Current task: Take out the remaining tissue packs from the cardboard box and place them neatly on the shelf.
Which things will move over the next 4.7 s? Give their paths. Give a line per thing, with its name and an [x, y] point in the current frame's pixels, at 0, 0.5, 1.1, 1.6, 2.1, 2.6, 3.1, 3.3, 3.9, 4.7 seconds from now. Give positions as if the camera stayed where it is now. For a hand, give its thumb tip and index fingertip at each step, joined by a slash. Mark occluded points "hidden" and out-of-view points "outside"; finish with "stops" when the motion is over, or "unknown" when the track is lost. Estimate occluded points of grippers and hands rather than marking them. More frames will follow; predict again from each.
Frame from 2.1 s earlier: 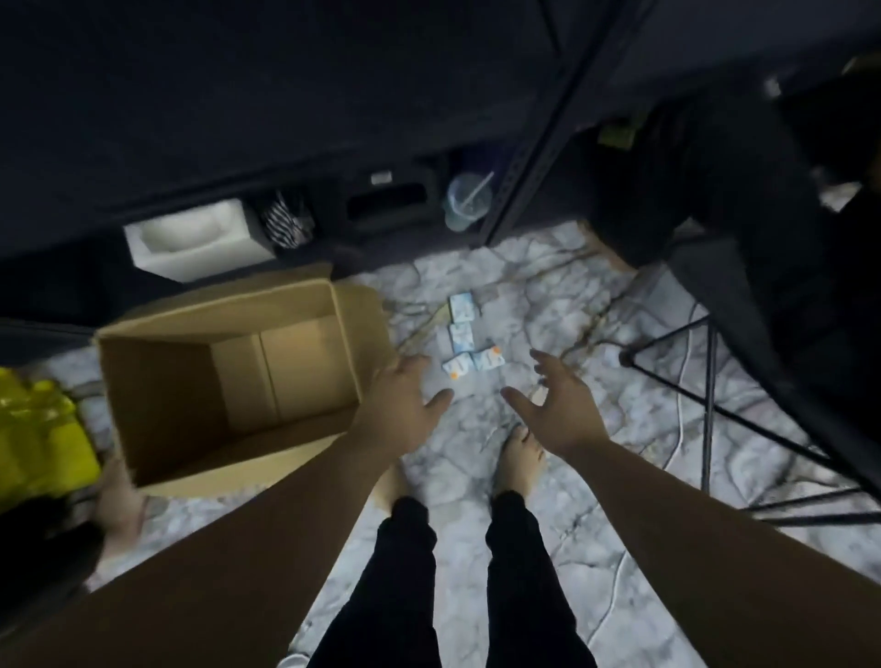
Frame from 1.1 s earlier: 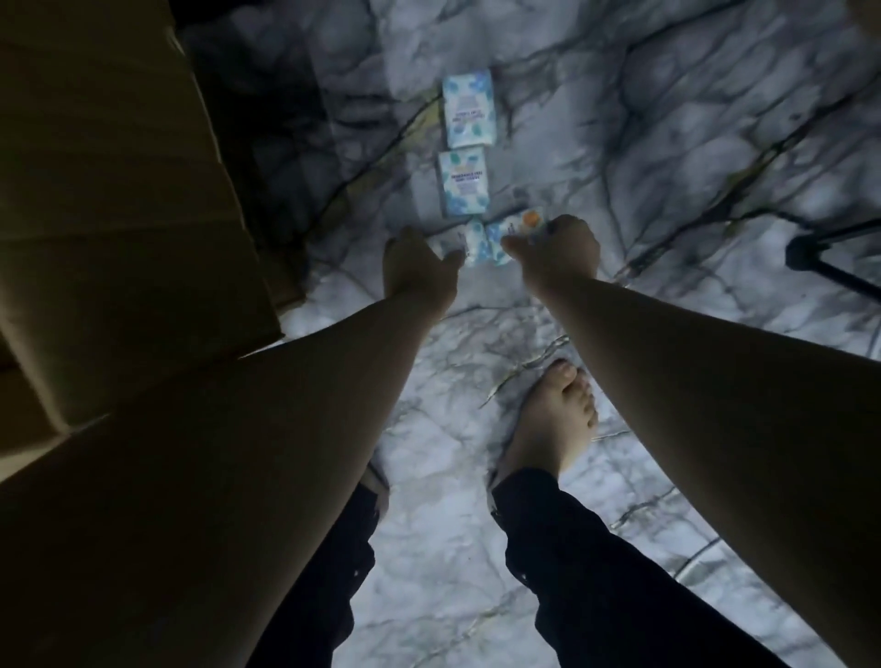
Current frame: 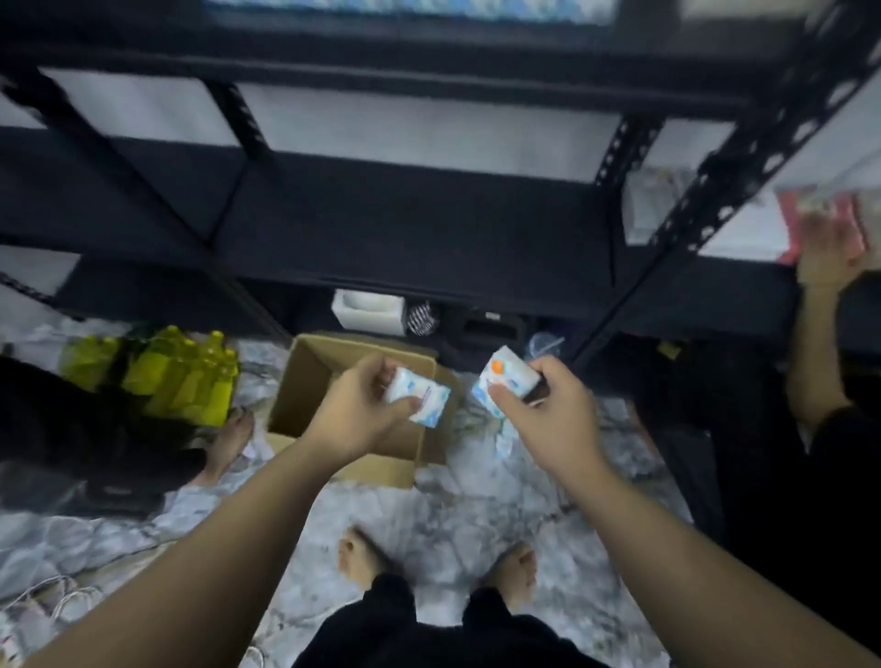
small blue-and-white tissue pack: [417, 397] [59, 338] outside outside outside outside outside outside outside outside
small blue-and-white tissue pack: [504, 381] [79, 302] outside outside outside outside outside outside outside outside
left hand: [417, 403]/[401, 384] [111, 343]/[84, 302] [10, 239]/outside outside outside outside outside outside outside [194, 146]/[188, 96]
right hand: [495, 389]/[519, 394] [182, 317]/[201, 311] [81, 218]/[95, 202] [79, 54]/[65, 9] outside outside outside outside outside [204, 140]/[238, 95]

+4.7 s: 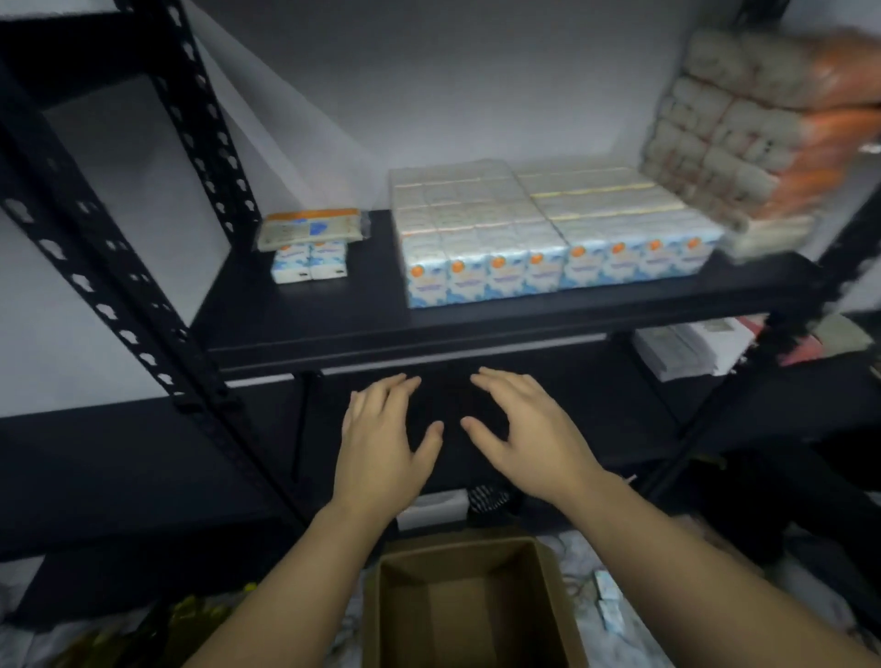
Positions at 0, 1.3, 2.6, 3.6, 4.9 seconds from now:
small blue-and-white tissue pack: [611, 616] [611, 616] [613, 613] [657, 601] [391, 606]
small blue-and-white tissue pack: [606, 584] [606, 584] [607, 584] [669, 562] [446, 531]
left hand: [439, 421]/[418, 379] [694, 594]/[650, 579] [619, 612]/[595, 601] [669, 603]/[658, 610] [402, 597]/[374, 593]
right hand: [467, 417]/[472, 372] [788, 625]/[785, 593] [617, 590]/[616, 575] [668, 563]/[676, 559] [445, 544]/[456, 518]

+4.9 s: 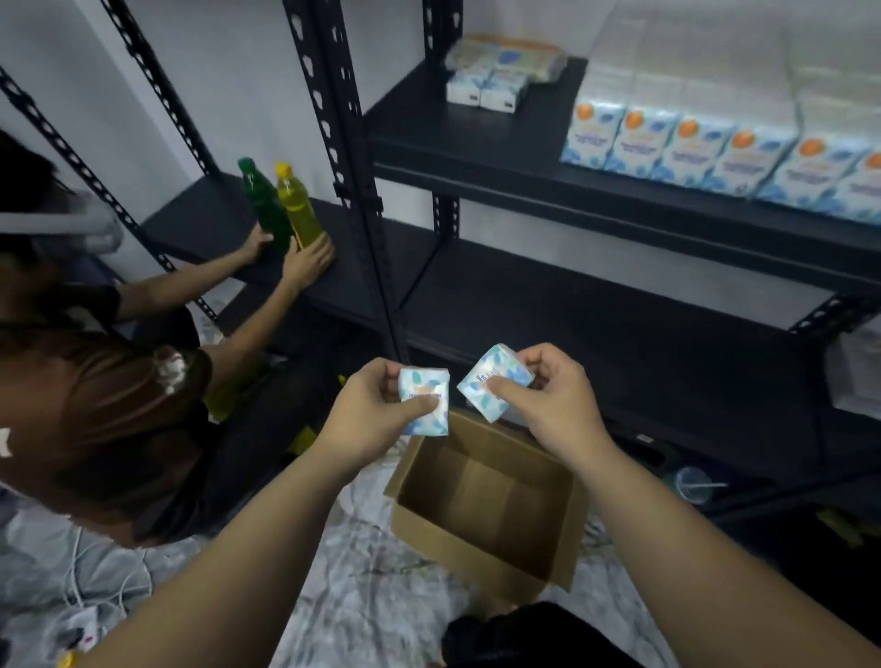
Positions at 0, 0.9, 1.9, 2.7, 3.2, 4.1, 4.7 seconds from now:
small blue-and-white tissue pack: [424, 401] [435, 132] [433, 125] [435, 124] [437, 112] stops
small blue-and-white tissue pack: [496, 381] [507, 168] [494, 151] [493, 148] [499, 139] [494, 141] [509, 123]
left hand: [435, 399]/[416, 386] [446, 140]/[437, 125] [436, 137]/[451, 116] [445, 143]/[448, 111] [455, 127]/[463, 85] [438, 133]/[433, 97] [440, 140]/[438, 107]
right hand: [489, 386]/[509, 373] [497, 152]/[516, 142] [479, 152]/[486, 132] [456, 144]/[496, 136] [473, 140]/[494, 112] [465, 132]/[474, 110] [493, 117]/[502, 112]

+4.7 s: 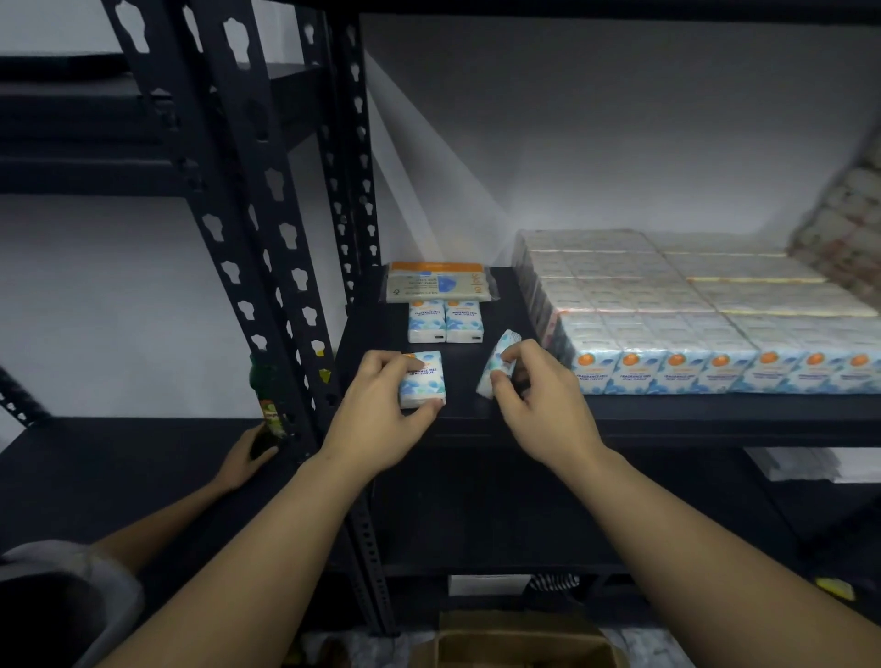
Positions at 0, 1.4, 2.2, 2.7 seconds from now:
small blue-and-white tissue pack: [423, 379] [428, 360] stops
small blue-and-white tissue pack: [498, 364] [471, 361] stops
left hand: [436, 399]/[418, 361] [434, 375]/[420, 342] stops
right hand: [495, 372]/[503, 366] [470, 381]/[483, 357] [470, 374]/[480, 349] [477, 373]/[487, 348]

